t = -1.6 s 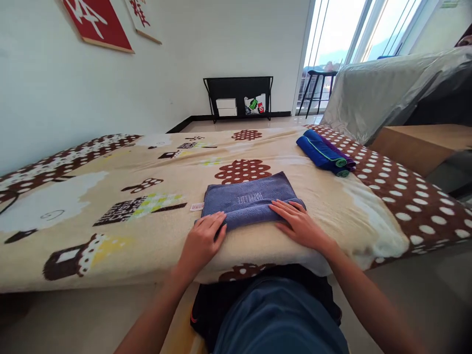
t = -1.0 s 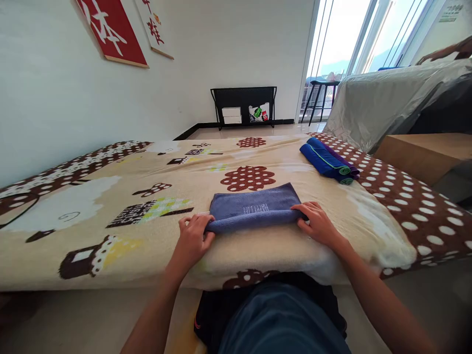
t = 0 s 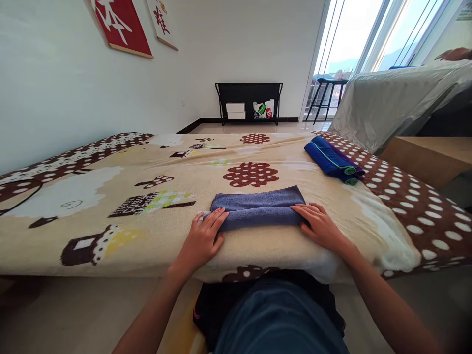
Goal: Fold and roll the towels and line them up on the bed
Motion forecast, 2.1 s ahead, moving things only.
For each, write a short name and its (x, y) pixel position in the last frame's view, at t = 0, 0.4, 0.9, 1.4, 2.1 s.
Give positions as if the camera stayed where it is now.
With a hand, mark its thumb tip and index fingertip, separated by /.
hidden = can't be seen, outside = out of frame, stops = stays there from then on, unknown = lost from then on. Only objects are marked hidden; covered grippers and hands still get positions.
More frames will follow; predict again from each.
gray-blue towel with white lettering: (257, 211) (258, 202) (259, 202) (255, 214) (255, 209)
left hand: (219, 232)/(230, 214) (246, 208)/(252, 197) (232, 215)/(235, 197) (210, 219)/(219, 215) (233, 221)/(233, 203)
right hand: (304, 222)/(291, 208) (274, 209)/(264, 196) (290, 211)/(283, 193) (299, 210)/(293, 206) (285, 215)/(277, 198)

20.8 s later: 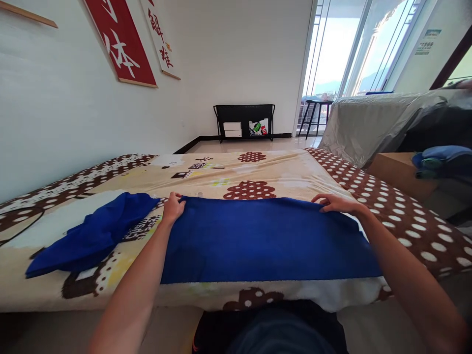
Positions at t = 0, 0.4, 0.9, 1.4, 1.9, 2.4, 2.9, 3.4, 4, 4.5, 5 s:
royal blue towel: (262, 239) (261, 240) (260, 239) (262, 239) (262, 238) (259, 225) stops
left hand: (185, 201)/(181, 196) (188, 200)/(185, 199) (181, 199)/(178, 198) (184, 198)/(181, 196) (182, 196)/(177, 193) (180, 192)/(177, 189) (193, 196)/(190, 191) (238, 199)/(239, 190) (211, 205)/(208, 199) (191, 242)/(195, 227) (154, 275)/(154, 252)
right hand: (320, 213)/(313, 206) (320, 212)/(321, 207) (333, 212)/(338, 209) (333, 205)/(336, 207) (333, 181)/(335, 184) (332, 177)/(332, 179) (319, 195)/(322, 187) (278, 196)/(278, 188) (311, 197)/(312, 191) (332, 223)/(327, 209) (368, 247)/(358, 227)

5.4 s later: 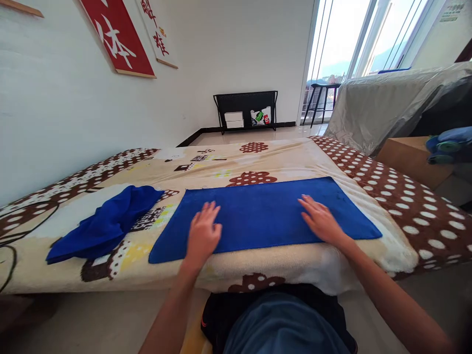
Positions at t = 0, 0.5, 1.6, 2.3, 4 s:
left hand: (217, 224)/(222, 205) (190, 235)/(187, 222) (196, 199)/(193, 191) (243, 188)/(246, 187) unknown
right hand: (303, 213)/(296, 199) (354, 220)/(350, 207) (331, 187)/(334, 179) (285, 251)/(278, 241) unknown

